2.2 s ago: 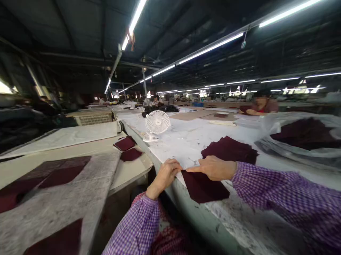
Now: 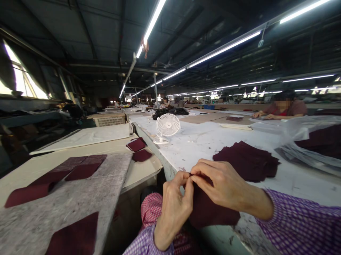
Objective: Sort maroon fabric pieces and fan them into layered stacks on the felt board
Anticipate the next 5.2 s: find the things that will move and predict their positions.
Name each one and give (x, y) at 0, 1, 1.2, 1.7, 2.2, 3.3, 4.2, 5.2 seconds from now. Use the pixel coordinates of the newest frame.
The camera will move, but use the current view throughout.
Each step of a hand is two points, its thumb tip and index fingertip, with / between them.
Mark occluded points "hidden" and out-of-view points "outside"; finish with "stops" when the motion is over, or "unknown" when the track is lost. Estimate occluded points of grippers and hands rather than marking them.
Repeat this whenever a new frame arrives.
maroon fabric piece: (210, 208) (209, 213) (212, 217) (211, 202) (243, 212) (233, 213) stops
left hand: (191, 178)/(194, 183) (191, 176)/(189, 185) (190, 178)/(193, 185) (190, 175)/(188, 185) (208, 179)/(206, 181) (200, 185)/(205, 186) (199, 185)/(203, 186) (190, 182)/(198, 187)
right hand: (195, 176)/(194, 178) (196, 176)/(198, 177) (197, 175)/(197, 179) (202, 173)/(195, 167) (223, 183)/(215, 180) (215, 187)/(208, 187) (215, 186)/(209, 192) (218, 188)/(201, 185)

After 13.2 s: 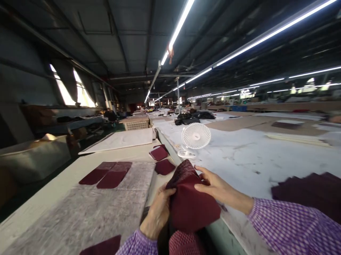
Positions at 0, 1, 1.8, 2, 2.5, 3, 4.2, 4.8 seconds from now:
maroon fabric stack with grey band: (192, 198) (256, 221) (257, 223) (256, 224) (259, 227) (235, 204) (256, 221) (256, 221)
maroon fabric piece: hidden hidden hidden (261, 231) (263, 234) (294, 237) outside outside
left hand: (178, 191)/(178, 183) (228, 206)/(229, 189) (226, 206)/(226, 196) (220, 193)/(219, 189) (222, 191)/(227, 187) (226, 209)/(237, 208) (289, 212)/(295, 228) (285, 244)/(291, 241)
right hand: (193, 184)/(192, 166) (251, 210)/(237, 183) (253, 201)/(258, 202) (272, 220)/(274, 210) (285, 233)/(280, 217) (331, 219)/(304, 199) outside/(300, 238) (330, 248)/(305, 232)

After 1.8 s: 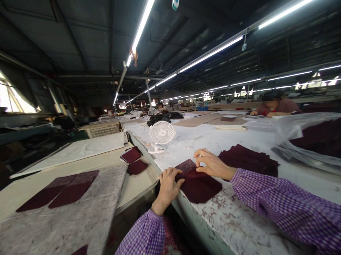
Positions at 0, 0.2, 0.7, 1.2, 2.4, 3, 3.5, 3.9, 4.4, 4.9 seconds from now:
maroon fabric stack with grey band: (198, 183) (195, 182) (195, 183) (186, 175) (190, 178) stops
maroon fabric piece: hidden (200, 186) (200, 187) (212, 181) (227, 213) stops
left hand: (182, 180)/(183, 173) (176, 171)/(177, 169) (177, 168)/(181, 165) (181, 182)/(188, 178) (205, 166)/(212, 176) (212, 190)/(216, 187) (212, 190)/(217, 186) (213, 189)/(217, 185) (213, 190)/(216, 185) (212, 186)/(217, 186)
right hand: (197, 170)/(200, 169) (203, 177)/(206, 171) (207, 181)/(208, 174) (217, 161)/(213, 157) (227, 188)/(214, 180) (230, 182)/(223, 180) unknown

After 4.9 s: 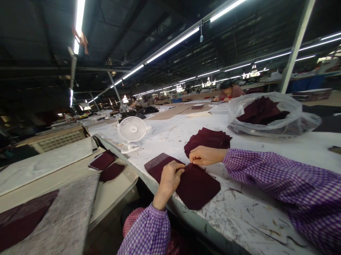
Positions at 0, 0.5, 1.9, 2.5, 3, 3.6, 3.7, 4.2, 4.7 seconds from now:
maroon fabric piece: (197, 187) (197, 187) (191, 189) (188, 191) (188, 193) (188, 193) (188, 193) (187, 179) (203, 147)
left hand: (183, 169)/(187, 167) (182, 169)/(189, 172) (173, 176)/(177, 176) (168, 179)/(170, 181) (165, 181)/(168, 184) (160, 184)/(163, 184) (160, 183)/(163, 181) (169, 186)/(168, 180) (180, 178)/(177, 175)
right hand: (194, 162)/(194, 165) (195, 165)/(194, 166) (192, 170)/(181, 172) (191, 174)/(173, 177) (191, 173)/(172, 177) (188, 174)/(167, 182) (187, 176)/(168, 182) (182, 176)/(182, 173) (203, 137)/(198, 135)

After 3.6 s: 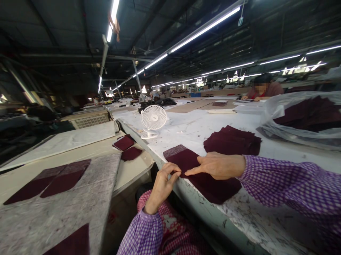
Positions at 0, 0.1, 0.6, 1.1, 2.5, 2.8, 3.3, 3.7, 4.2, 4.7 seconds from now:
maroon fabric piece: (216, 186) (216, 185) (215, 172) (230, 145) (239, 142) stops
maroon fabric piece: hidden hidden hidden hidden (162, 163) (175, 164) (215, 183) (214, 186) (216, 189) (216, 190)
left hand: (180, 172)/(182, 173) (180, 171)/(182, 170) (188, 176)/(187, 170) (200, 170)/(196, 167) (157, 151)/(158, 155) (160, 148)/(162, 153) (212, 190)/(212, 191) (203, 158)/(204, 160) (205, 164)/(209, 164) (206, 164)/(210, 167)
right hand: (209, 168)/(187, 172) (208, 170)/(187, 172) (202, 170)/(202, 167) (228, 134)/(222, 132) (197, 159)/(191, 154) (194, 141)/(194, 163) (207, 176)/(212, 175) (218, 171)/(215, 172) (220, 165)/(222, 167) (214, 162)/(212, 164)

